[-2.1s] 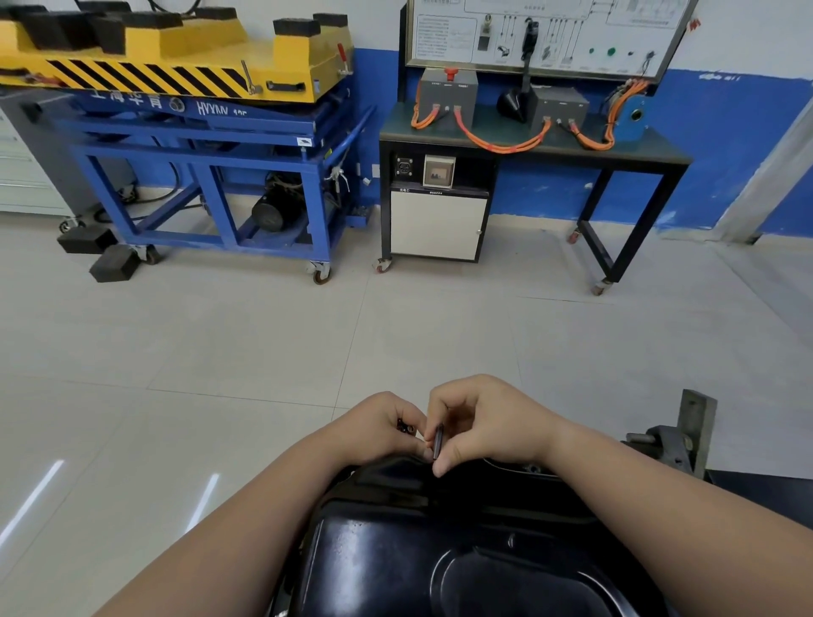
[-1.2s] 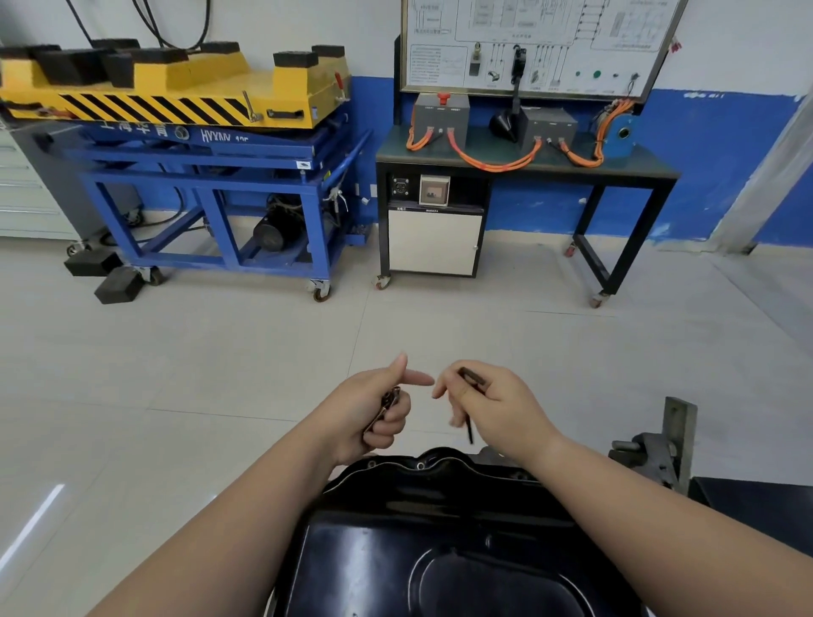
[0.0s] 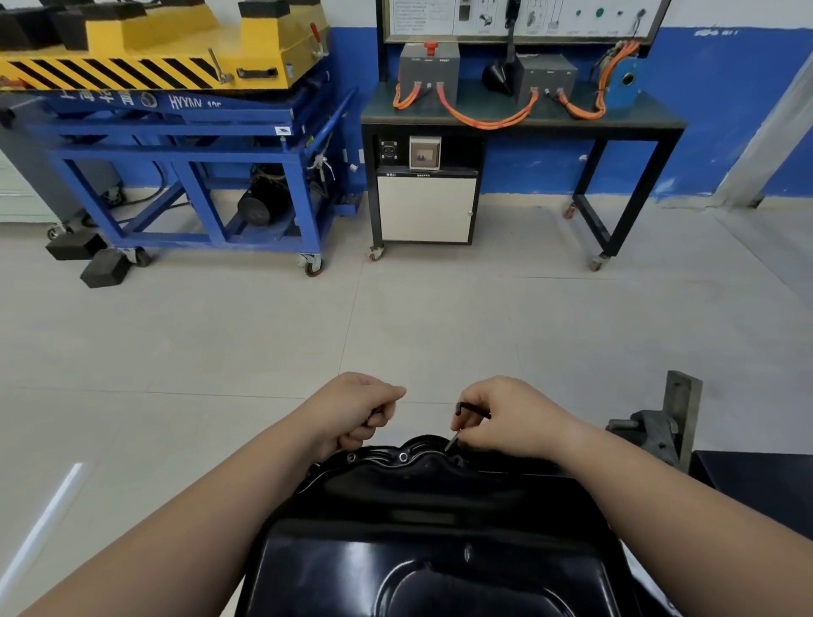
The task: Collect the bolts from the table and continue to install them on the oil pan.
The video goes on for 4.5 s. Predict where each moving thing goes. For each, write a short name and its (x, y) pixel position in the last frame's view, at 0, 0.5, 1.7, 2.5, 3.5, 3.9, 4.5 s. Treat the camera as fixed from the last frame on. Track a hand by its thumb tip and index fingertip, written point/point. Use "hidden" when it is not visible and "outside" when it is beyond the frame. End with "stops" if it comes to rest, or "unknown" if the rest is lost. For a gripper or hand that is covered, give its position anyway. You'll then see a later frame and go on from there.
black L-shaped hex key: (470, 408) (456, 428) (504, 406) (484, 435) (482, 437) (480, 417) (466, 433)
handful of metal bolts: (376, 413) hidden hidden hidden hidden hidden (429, 412)
socket head bolt: (452, 443) (448, 446) (458, 461) (457, 459) (460, 459) (463, 460) hidden
left hand: (404, 391)/(387, 414) (440, 433)/(432, 443) (450, 453)/(466, 461) (450, 450)/(462, 454) (452, 453)/(444, 462) (471, 376)/(453, 394) (474, 432)/(499, 408)
right hand: (465, 431)/(455, 433) (452, 459)/(457, 451) (479, 387)/(482, 407) (495, 419)/(477, 425) (483, 435)/(456, 431) (452, 442)/(457, 442) (457, 440)/(449, 447)

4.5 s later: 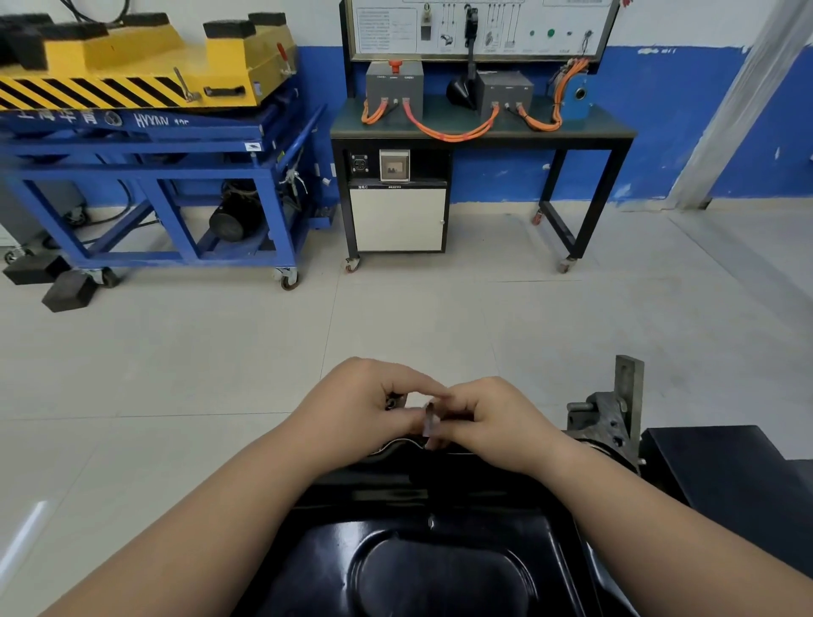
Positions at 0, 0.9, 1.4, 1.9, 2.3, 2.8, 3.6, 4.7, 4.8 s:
black L-shaped hex key: (429, 419) (412, 410) (424, 431) (441, 428) (438, 413) (443, 394) (438, 404) (443, 394) (442, 412)
left hand: (435, 416)/(456, 392) (439, 433)/(441, 418) (443, 443)/(444, 432) (442, 436)/(440, 428) (444, 433)/(440, 411) (445, 424)/(455, 407) (447, 429)/(449, 414) (446, 424)/(460, 406) (449, 429)/(455, 415)
right hand: (423, 427)/(415, 432) (422, 430)/(422, 442) (417, 440)/(417, 437) (413, 447)/(424, 435) (422, 435)/(430, 435) (427, 435)/(435, 438) (421, 440)/(434, 431) (425, 430)/(435, 428) (418, 436)/(437, 426)

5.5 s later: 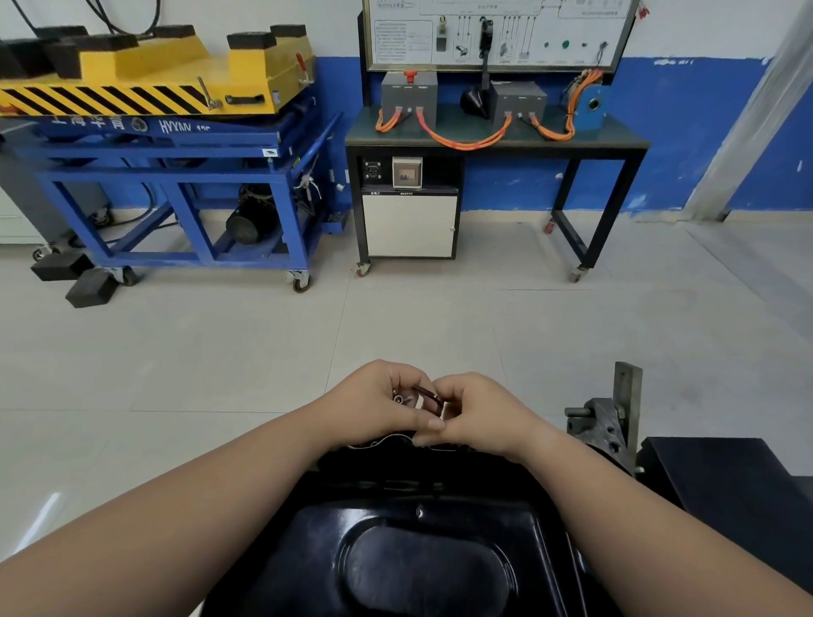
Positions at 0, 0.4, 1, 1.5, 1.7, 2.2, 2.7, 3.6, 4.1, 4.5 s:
black L-shaped hex key: (436, 401) (440, 414) (433, 388) (428, 397) (442, 408) (427, 393) (424, 388) (421, 388) (430, 396) (434, 397)
left hand: (440, 424)/(439, 410) (442, 422)/(449, 406) (443, 417)/(445, 404) (440, 417)/(438, 405) (436, 415)/(433, 407) (439, 413)/(441, 406) (437, 411)/(443, 401) (429, 410)/(442, 396) (419, 384)/(424, 410) (423, 375)/(435, 401)
right hand: (409, 442)/(423, 424) (416, 431)/(422, 429) (417, 432)/(430, 420) (414, 430)/(424, 426) (407, 434)/(428, 421) (409, 429)/(440, 416) (412, 427)/(444, 417) (419, 422)/(421, 424) stops

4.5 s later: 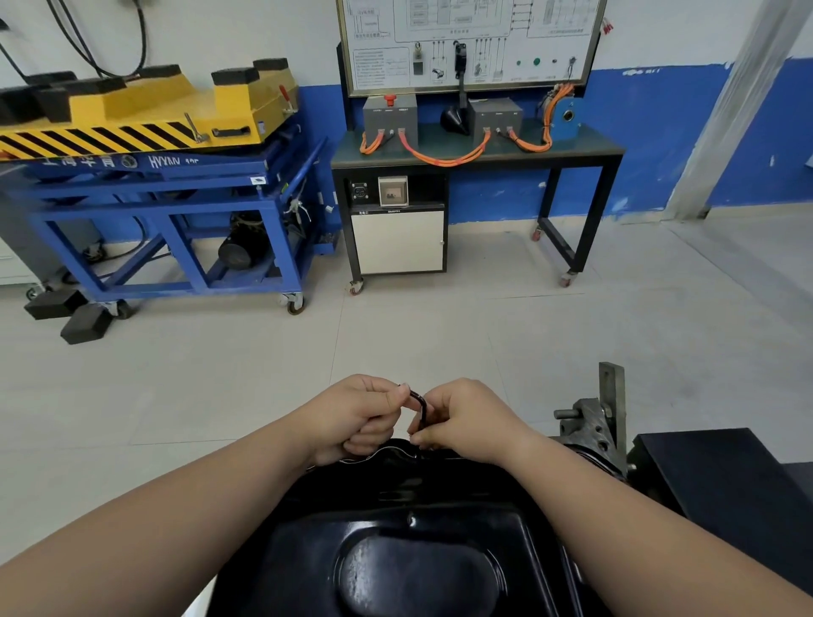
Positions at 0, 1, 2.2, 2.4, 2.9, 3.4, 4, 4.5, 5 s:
black L-shaped hex key: (422, 408) (461, 371) (463, 393) (460, 391) (474, 416) (472, 414) (473, 417) (476, 419) (499, 420)
handful of metal bolts: hidden (427, 401) (420, 426) (419, 424) hidden hidden hidden hidden hidden
socket head bolt: hidden hidden hidden (452, 421) (466, 454) (458, 453) (463, 453) (461, 456) (469, 455)
left hand: (410, 388)/(422, 411) (448, 336)/(456, 390) (450, 421)/(438, 421) (452, 419)/(443, 423) (441, 427)/(448, 434) (449, 446)/(462, 445) (460, 450)/(475, 445) (464, 455)/(474, 451) (464, 457)/(477, 455)
right hand: (413, 439)/(412, 436) (434, 381)/(433, 395) (446, 426)/(448, 418) (449, 427)/(450, 422) (471, 447)/(474, 450) (464, 454)/(468, 448) (465, 454)/(470, 448) (459, 444)/(479, 444) (496, 403)/(492, 419)

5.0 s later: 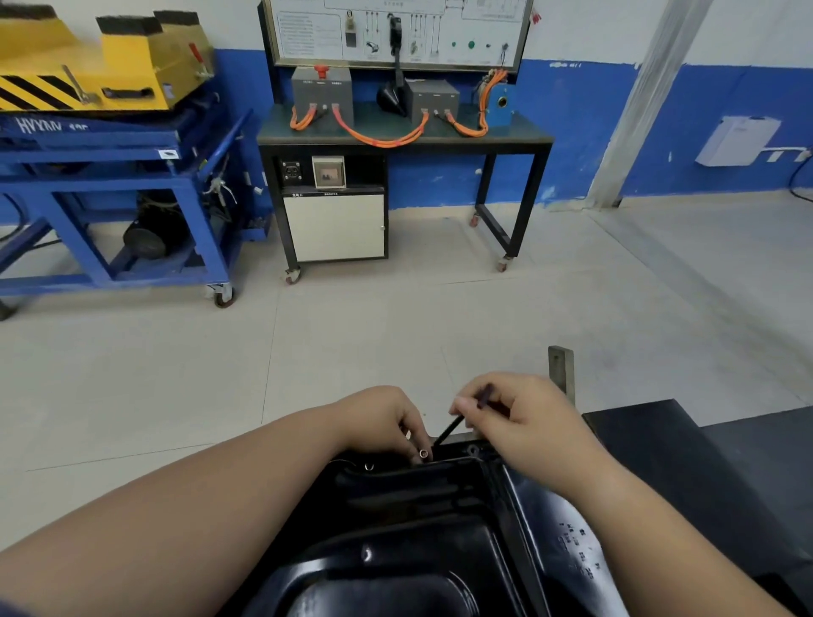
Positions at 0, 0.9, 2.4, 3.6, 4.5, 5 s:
black L-shaped hex key: (459, 419) (453, 403) (446, 400) (433, 418) (445, 417) (455, 417)
left hand: (420, 458)/(433, 454) (432, 455)/(431, 449) (440, 452)/(432, 446) stops
right hand: (455, 400)/(451, 418) (423, 422)/(425, 430) (424, 431)/(433, 436) (414, 435)/(431, 435) (427, 433)/(427, 439) (426, 432)/(419, 430)

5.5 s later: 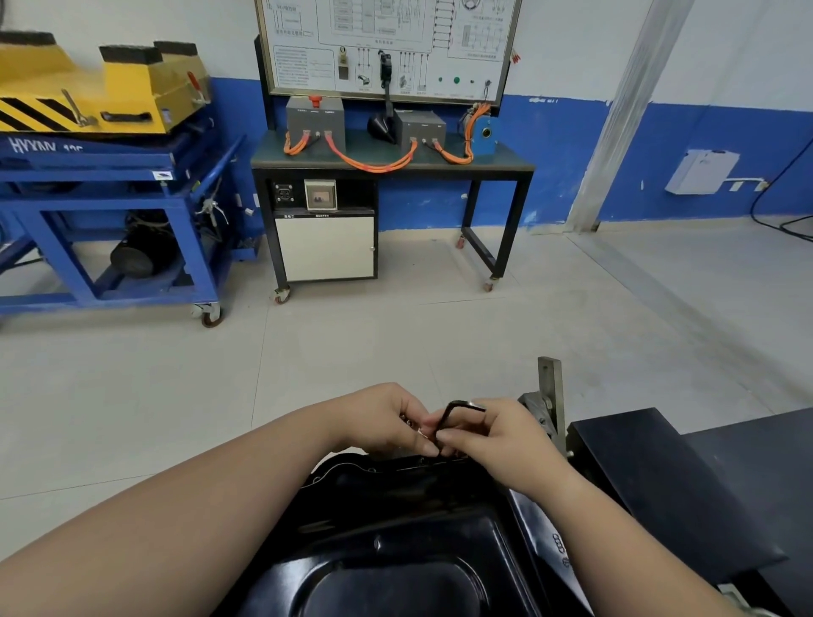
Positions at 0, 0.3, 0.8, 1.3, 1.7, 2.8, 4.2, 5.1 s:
black L-shaped hex key: (450, 411) (455, 407) (453, 411) (452, 418) (451, 406) (450, 407) (450, 412) (434, 405)
right hand: (435, 437)/(420, 426) (420, 438)/(442, 436) (421, 433)/(445, 437) (421, 433)/(443, 434) (436, 431)/(422, 425) (436, 435)/(420, 428) (418, 438)/(440, 435) (423, 435)/(431, 436)

